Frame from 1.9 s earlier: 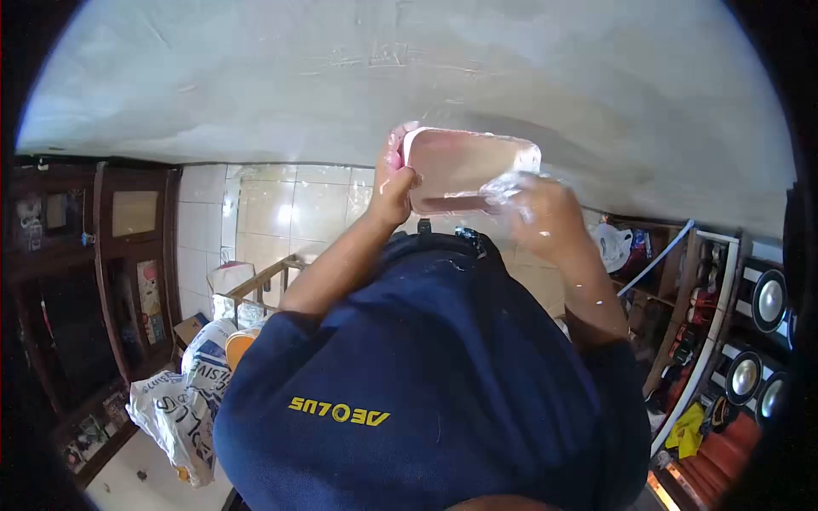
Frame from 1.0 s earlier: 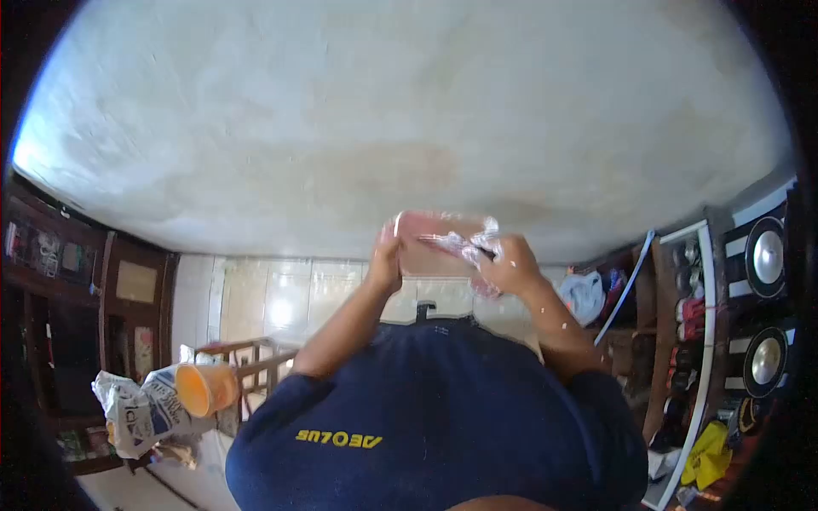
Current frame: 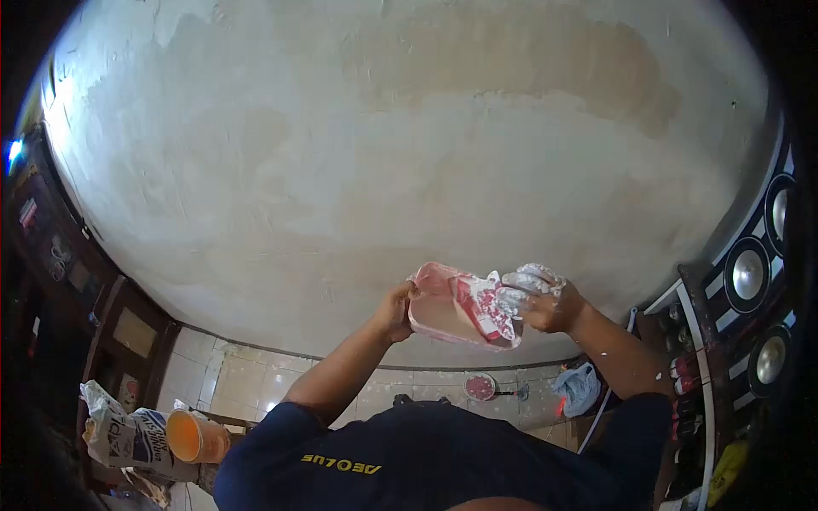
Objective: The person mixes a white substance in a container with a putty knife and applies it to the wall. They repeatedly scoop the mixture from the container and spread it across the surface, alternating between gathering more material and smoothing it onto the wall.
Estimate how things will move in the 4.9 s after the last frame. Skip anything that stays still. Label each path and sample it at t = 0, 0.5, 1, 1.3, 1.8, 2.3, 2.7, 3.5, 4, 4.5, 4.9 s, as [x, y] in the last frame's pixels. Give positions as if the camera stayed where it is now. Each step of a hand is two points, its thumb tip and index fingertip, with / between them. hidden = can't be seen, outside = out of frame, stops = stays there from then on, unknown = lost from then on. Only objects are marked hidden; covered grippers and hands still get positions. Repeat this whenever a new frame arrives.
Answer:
pink rectangular plastic container: [460, 308] [450, 298] [440, 301] [439, 299] [442, 289] [430, 294] [430, 297] [427, 296] [426, 294] stops
red putty knife: [488, 307] [477, 293] [474, 289] [473, 284] [480, 224] [581, 197] [498, 181] [576, 129] [570, 120] [528, 100] [613, 127]
left hand: [418, 290]/[440, 282] [404, 286]/[425, 278] [394, 286]/[419, 278] [392, 287]/[417, 279] [392, 285]/[411, 271] [385, 289]/[401, 280] [383, 291]/[401, 283] [380, 292]/[397, 283] [377, 289]/[397, 281] [376, 286]/[397, 281] [372, 286]/[393, 277]
right hand: [520, 309]/[511, 302] [506, 292]/[498, 281] [510, 294]/[504, 283] [506, 295]/[503, 283] [510, 246]/[512, 240] [589, 217]/[591, 209] [512, 196]/[513, 176] [587, 130]/[594, 120] [578, 120]/[582, 112] [541, 103]/[545, 98] [621, 133]/[622, 125]

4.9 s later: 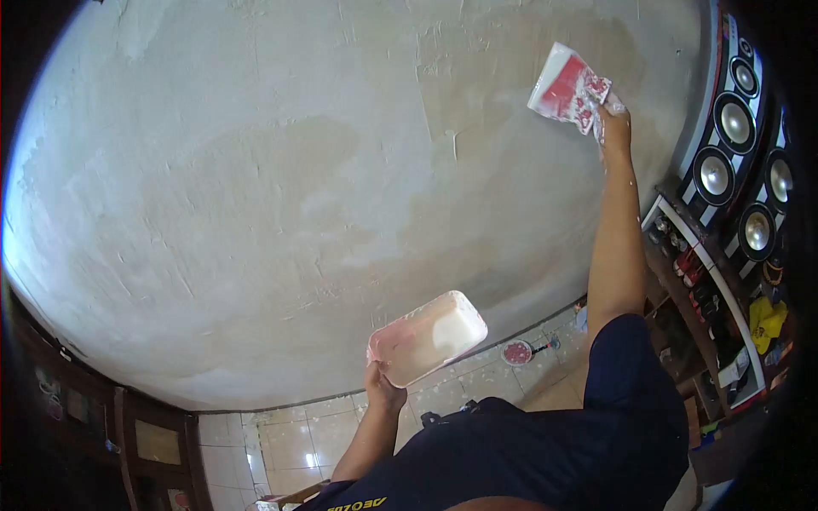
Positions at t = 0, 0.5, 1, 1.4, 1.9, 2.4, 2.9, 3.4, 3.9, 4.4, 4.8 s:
pink rectangular plastic container: [427, 339] [425, 339] [424, 339] [423, 341] [423, 341] [426, 342] [444, 343] [493, 316] [480, 301] [452, 342] [431, 363]
red putty knife: [570, 89] [579, 88] [579, 83] [539, 69] [437, 77] [488, 67] [626, 99] [484, 195] [503, 281] [455, 344] [454, 338]
left hand: [376, 355]/[391, 334] [376, 356]/[390, 333] [375, 358]/[387, 336] [373, 360]/[385, 338] [372, 360]/[386, 338] [376, 362]/[388, 338] [400, 367]/[409, 343] [462, 344]/[460, 322] [440, 328]/[441, 306] [402, 353]/[410, 336] [388, 369]/[395, 352]
right hand: [582, 94]/[579, 84] [588, 88]/[589, 81] [591, 85]/[596, 82] [568, 75]/[569, 65] [482, 69]/[493, 63] [525, 72]/[531, 62] [639, 105]/[639, 100] [506, 195]/[503, 184] [517, 272]/[510, 269] [463, 340]/[461, 330] [462, 329]/[456, 314]

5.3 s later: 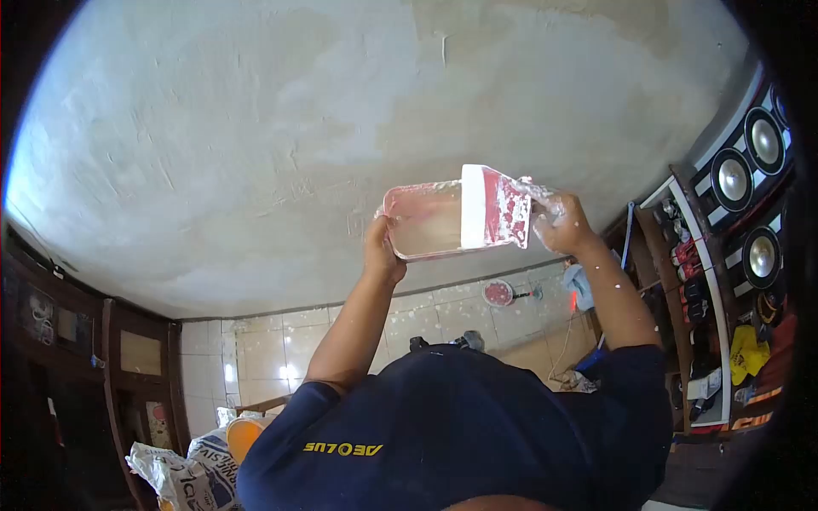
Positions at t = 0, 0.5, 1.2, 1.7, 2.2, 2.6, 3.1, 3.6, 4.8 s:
pink rectangular plastic container: [445, 218] [452, 216] [432, 183] [424, 222] [437, 231] [452, 239] [445, 246] [450, 241] [484, 218]
red putty knife: [497, 207] [501, 190] [500, 65] [456, 72] [508, 52] [554, 58] [595, 77] [572, 91] [572, 65]
left hand: [391, 219]/[407, 204] [398, 214]/[414, 202] [378, 194]/[392, 177] [373, 234]/[384, 219] [384, 238]/[398, 222] [402, 248]/[415, 229] [395, 256]/[406, 238] [395, 249]/[410, 231] [456, 237]/[448, 213]
right hand: [538, 210]/[527, 192] [539, 190]/[540, 183] [516, 87]/[522, 91] [486, 89]/[494, 81] [526, 75]/[529, 67] [569, 81]/[572, 73] [600, 97]/[602, 91] [576, 108]/[578, 105] [580, 83]/[582, 85]

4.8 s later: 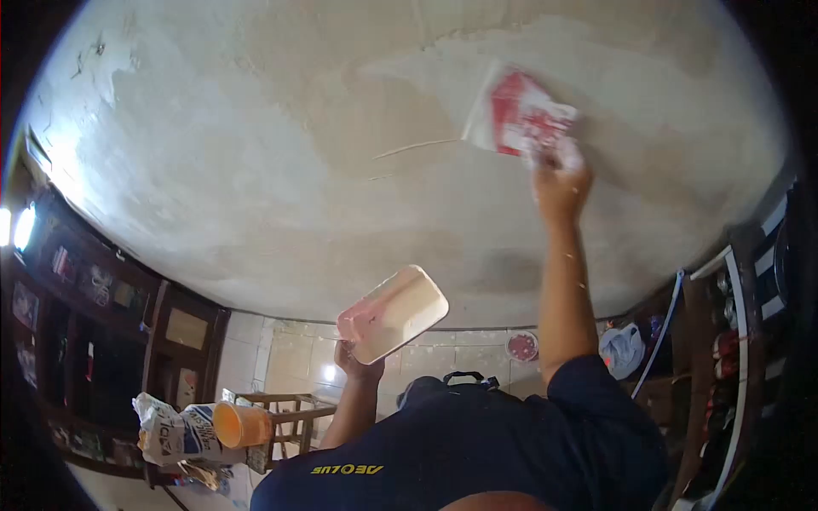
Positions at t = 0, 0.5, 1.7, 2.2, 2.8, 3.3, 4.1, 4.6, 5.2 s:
pink rectangular plastic container: [394, 314] [387, 307] [386, 336] [386, 331] [381, 342] [371, 423] [388, 441] [416, 379] [324, 307]
red putty knife: [520, 115] [383, 127] [452, 230] [584, 275] [383, 340] [371, 421] [420, 447] [455, 372] [293, 222]
left hand: [342, 333]/[357, 304] [335, 328]/[352, 298] [332, 335]/[354, 316] [332, 331]/[353, 314] [340, 341]/[358, 324] [330, 412]/[344, 398] [338, 434]/[359, 417] [364, 398]/[378, 366] [281, 324]/[296, 299]
right hand: [531, 144]/[542, 143] [417, 151]/[430, 148] [472, 263]/[485, 255] [582, 308]/[583, 297] [401, 357]/[401, 349] [386, 432]/[393, 419] [458, 464]/[463, 468] [493, 382]/[492, 379] [321, 251]/[329, 245]

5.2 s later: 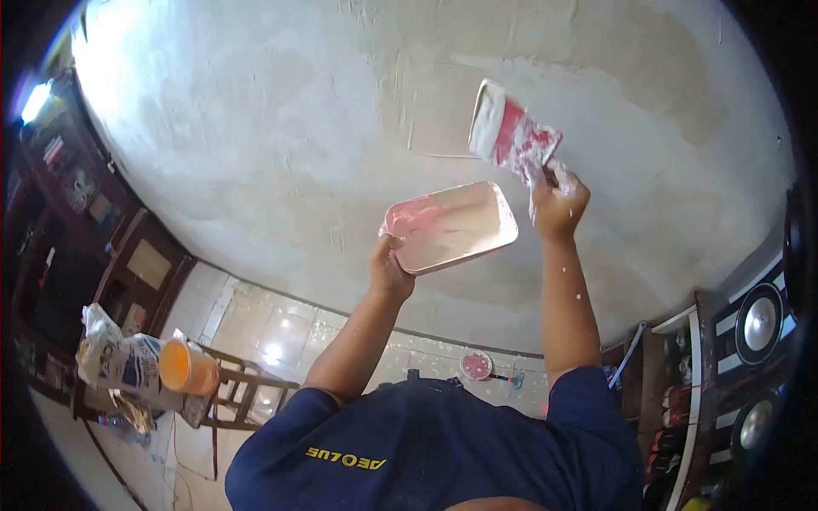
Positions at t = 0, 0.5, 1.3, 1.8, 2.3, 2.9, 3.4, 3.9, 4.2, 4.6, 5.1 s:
pink rectangular plastic container: [450, 227] [412, 230] [413, 242] [415, 244] [421, 245] [503, 249] [543, 267] [521, 272] [504, 264] [459, 269] [466, 238]
red putty knife: [514, 133] [568, 132] [493, 111] [514, 134] [550, 157] [523, 246] [556, 266] [559, 269] [548, 265] [508, 261] [528, 171]
left hand: [393, 233]/[410, 216] [354, 224]/[378, 214] [364, 230]/[386, 225] [371, 233]/[392, 226] [374, 239]/[390, 229] [460, 238]/[474, 230] [503, 248]/[517, 243] [474, 248]/[495, 246] [454, 245]/[476, 238] [406, 251]/[432, 242] [407, 225]/[432, 217]
right hand: [532, 163]/[537, 162] [580, 151]/[584, 150] [507, 127]/[513, 133] [525, 149]/[527, 159] [557, 175]/[558, 178] [535, 251]/[533, 249] [575, 272]/[570, 265] [587, 288]/[584, 277] [582, 291]/[584, 286] [544, 277]/[545, 269] [554, 193]/[562, 187]

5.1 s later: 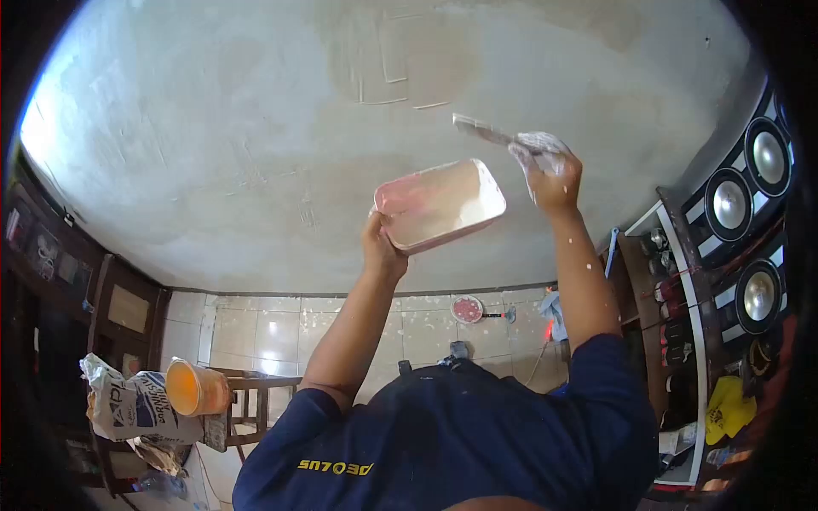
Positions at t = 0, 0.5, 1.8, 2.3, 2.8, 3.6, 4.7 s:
pink rectangular plastic container: [440, 206] [442, 197] [410, 179] [424, 172] [435, 176] [460, 183] [427, 200]
red putty knife: [488, 132] [559, 73] [568, 107] [532, 129] [507, 142] [522, 62] [547, 112]
left hand: [381, 208]/[401, 193] [392, 208]/[399, 191] [356, 179]/[375, 167] [369, 165]/[392, 158] [380, 167]/[403, 161] [407, 177]/[423, 169] [375, 191]/[395, 186]
right hand: [518, 148]/[524, 141] [573, 85]/[573, 88] [580, 125]/[583, 121] [568, 146]/[538, 121] [529, 155]/[530, 139] [542, 73]/[544, 73] [556, 135]/[557, 126]

